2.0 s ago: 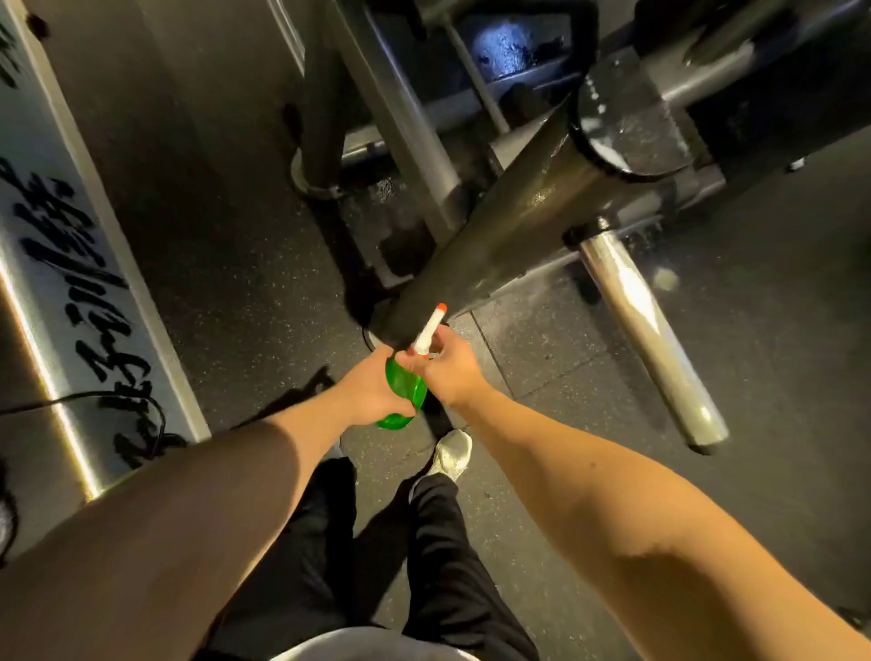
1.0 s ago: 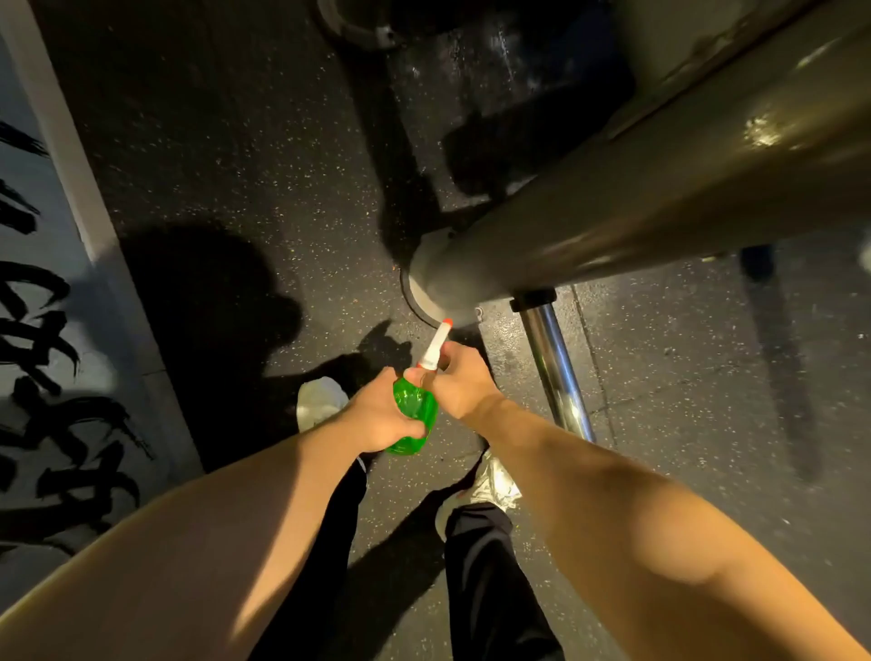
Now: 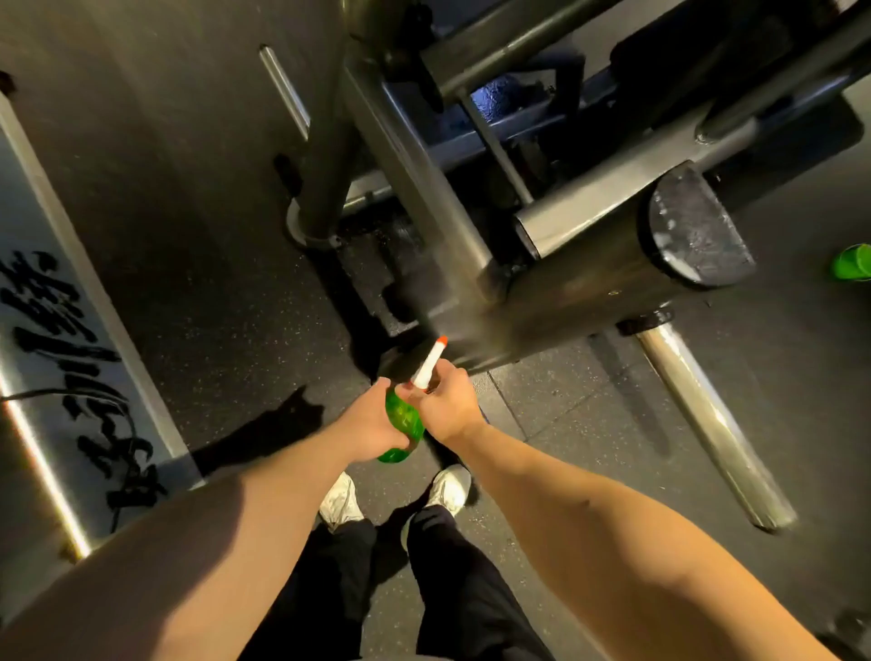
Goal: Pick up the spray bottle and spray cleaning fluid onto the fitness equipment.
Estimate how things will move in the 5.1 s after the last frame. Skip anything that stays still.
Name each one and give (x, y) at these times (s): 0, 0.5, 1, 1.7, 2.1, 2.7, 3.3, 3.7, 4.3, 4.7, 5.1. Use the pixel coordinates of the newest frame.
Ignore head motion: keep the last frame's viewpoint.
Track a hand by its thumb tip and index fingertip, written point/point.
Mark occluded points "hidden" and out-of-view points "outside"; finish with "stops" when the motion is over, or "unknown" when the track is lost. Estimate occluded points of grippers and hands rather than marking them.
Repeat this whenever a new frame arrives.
green spray bottle: (407, 413) (400, 341) (353, 241) (284, 89) (370, 101) (507, 124) (388, 53) (425, 10) outside outside outside
left hand: (405, 448)/(402, 403) (412, 380)/(406, 347) (370, 266)/(350, 241) (279, 116)/(295, 86) (352, 123)/(385, 98) (487, 142)/(512, 123) (392, 67)/(390, 58) (420, 31)/(423, 9) outside outside outside
right hand: (395, 391)/(413, 382) (385, 309)/(409, 309) (338, 200)/(360, 200) (267, 32)/(311, 55) (378, 56)/(406, 73) (525, 85)/(545, 102) (388, 15)/(405, 32) outside outside outside outside

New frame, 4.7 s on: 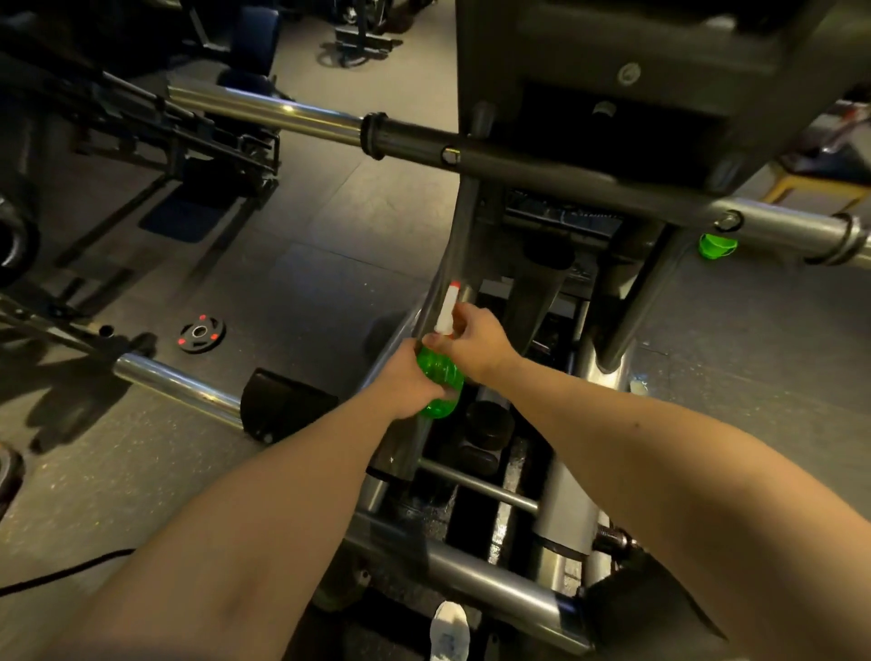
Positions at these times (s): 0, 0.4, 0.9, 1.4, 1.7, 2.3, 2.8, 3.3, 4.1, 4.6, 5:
green spray bottle: (441, 365) (393, 433) (260, 593) (210, 608) (217, 629) outside outside (265, 660) outside outside (273, 616)
left hand: (452, 397)/(432, 346) (413, 473)/(401, 399) (277, 635)/(272, 553) (231, 643)/(215, 569) outside/(223, 575) outside/(246, 633) outside/(243, 642) outside/(270, 638) outside/(291, 660) outside/(295, 660) (285, 629)/(269, 609)
right hand: (423, 344)/(437, 325) (371, 412)/(389, 379) (210, 587)/(275, 508) (174, 602)/(215, 542) (150, 638)/(227, 549) (214, 659)/(246, 606) outside/(245, 633) (241, 659)/(264, 611) outside/(297, 642) (284, 656)/(297, 637) (256, 611)/(265, 591)

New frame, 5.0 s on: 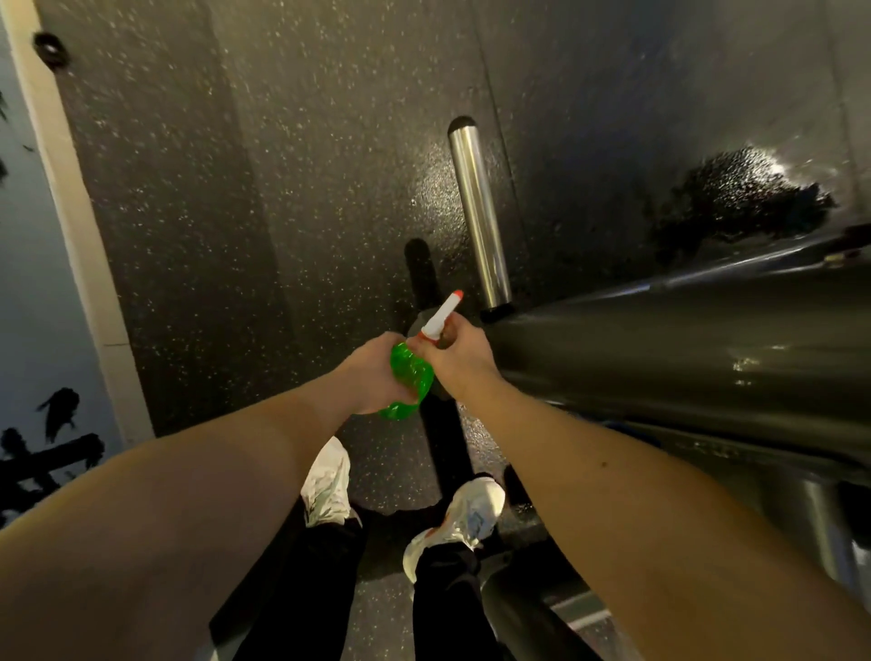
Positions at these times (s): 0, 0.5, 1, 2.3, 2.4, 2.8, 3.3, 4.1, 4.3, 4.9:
green spray bottle: (412, 368) (404, 336) (408, 343) hidden hidden hidden hidden hidden hidden hidden
left hand: (416, 402)/(408, 349) (416, 374)/(397, 314) (419, 424)/(409, 296) unknown
right hand: (406, 345)/(425, 329) (393, 305)/(411, 289) (389, 278)/(451, 224) unknown

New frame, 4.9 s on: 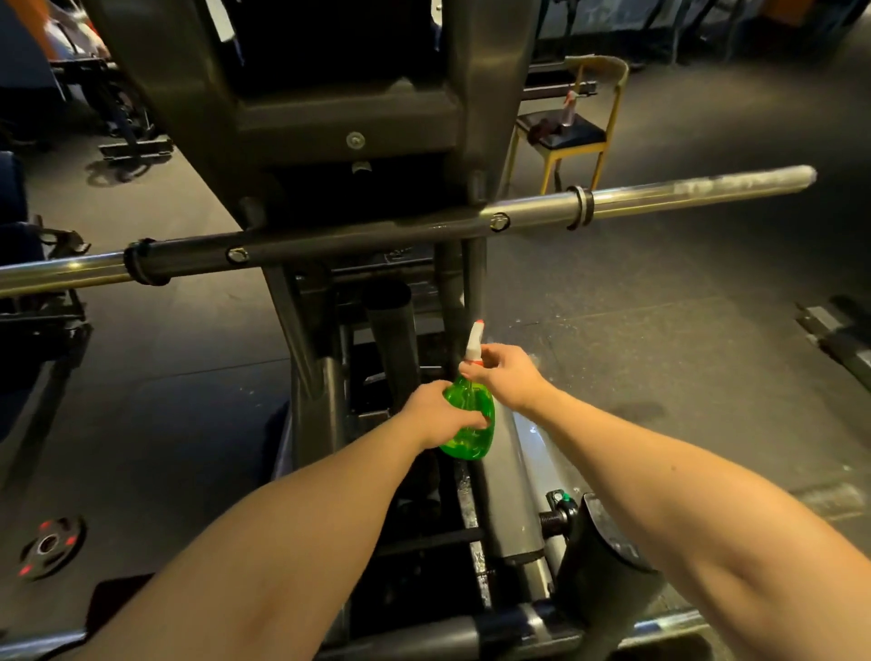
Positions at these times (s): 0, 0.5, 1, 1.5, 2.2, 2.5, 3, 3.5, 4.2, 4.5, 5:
green spray bottle: (470, 403) (331, 440) (274, 379) (283, 295) (426, 271) (373, 274) (206, 364) (68, 514) outside outside outside
left hand: (488, 424)/(465, 398) (351, 459)/(331, 439) (302, 400)/(276, 366) (317, 319)/(291, 276) (448, 298)/(425, 255) (403, 296)/(377, 257) (245, 382)/(216, 347) (115, 532)/(95, 479) outside outside outside
right hand: (459, 368)/(464, 364) (309, 418)/(314, 406) (233, 360)/(255, 313) (241, 255)/(259, 219) (406, 222)/(420, 199) (338, 229)/(350, 197) (162, 338)/(168, 311) outside/(18, 435) outside outside outside

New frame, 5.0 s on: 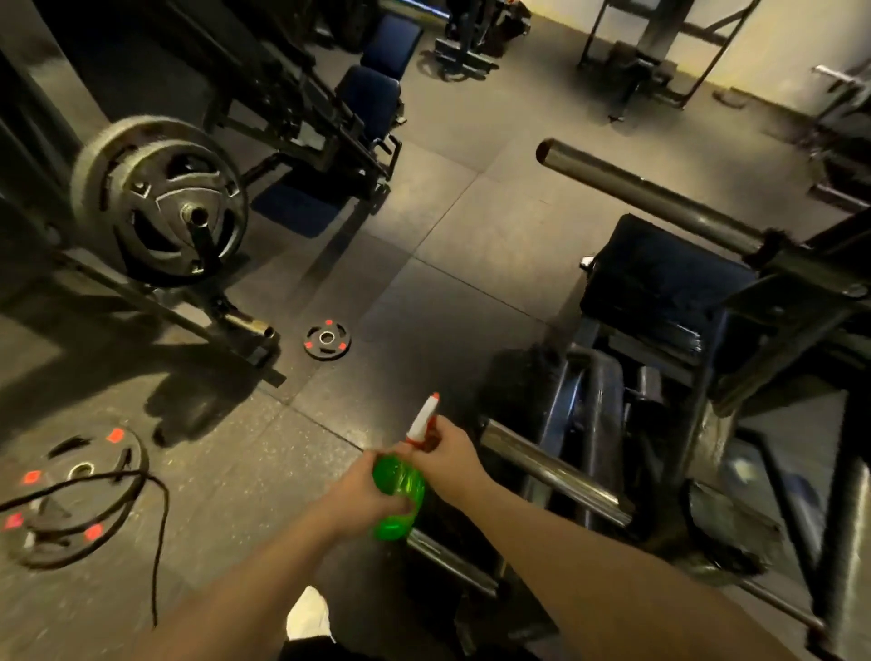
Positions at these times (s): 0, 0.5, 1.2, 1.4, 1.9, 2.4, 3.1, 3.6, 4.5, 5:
green spray bottle: (401, 480) (426, 313) (523, 221) (556, 231) (629, 250) (728, 280) (702, 337) (771, 322) outside outside
left hand: (410, 504)/(391, 456) (435, 343)/(423, 310) (523, 242)/(527, 219) (553, 249)/(559, 232) (625, 263)/(641, 265) (729, 296)/(734, 296) (699, 354)/(716, 349) (778, 340)/(775, 335) outside outside
right hand: (392, 456)/(409, 442) (412, 279)/(435, 273) (527, 198)/(540, 193) (562, 201)/(584, 203) (650, 223)/(659, 218) (758, 249)/(766, 251) (718, 311)/(731, 316) (781, 295)/(803, 303) outside outside

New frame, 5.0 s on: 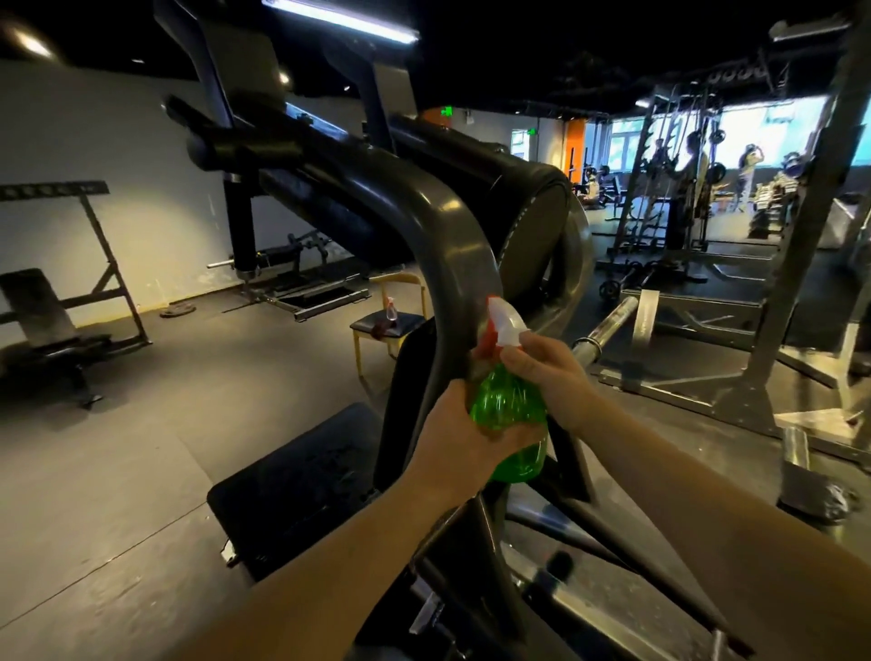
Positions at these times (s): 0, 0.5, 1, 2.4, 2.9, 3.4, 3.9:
green spray bottle: (509, 403) (481, 319) (428, 272) (87, 383) (117, 310) (93, 318) (316, 222)
left hand: (538, 430)/(503, 384) (522, 331)/(475, 296) (466, 288)/(429, 265) (86, 417)/(92, 379) (107, 334)/(130, 303) (81, 330)/(110, 325) (334, 233)/(322, 232)
right hand: (500, 354)/(492, 352) (467, 252)/(448, 266) (404, 199)/(393, 221) (78, 319)/(109, 321) (108, 253)/(123, 255) (62, 229)/(86, 259) (285, 141)/(294, 158)

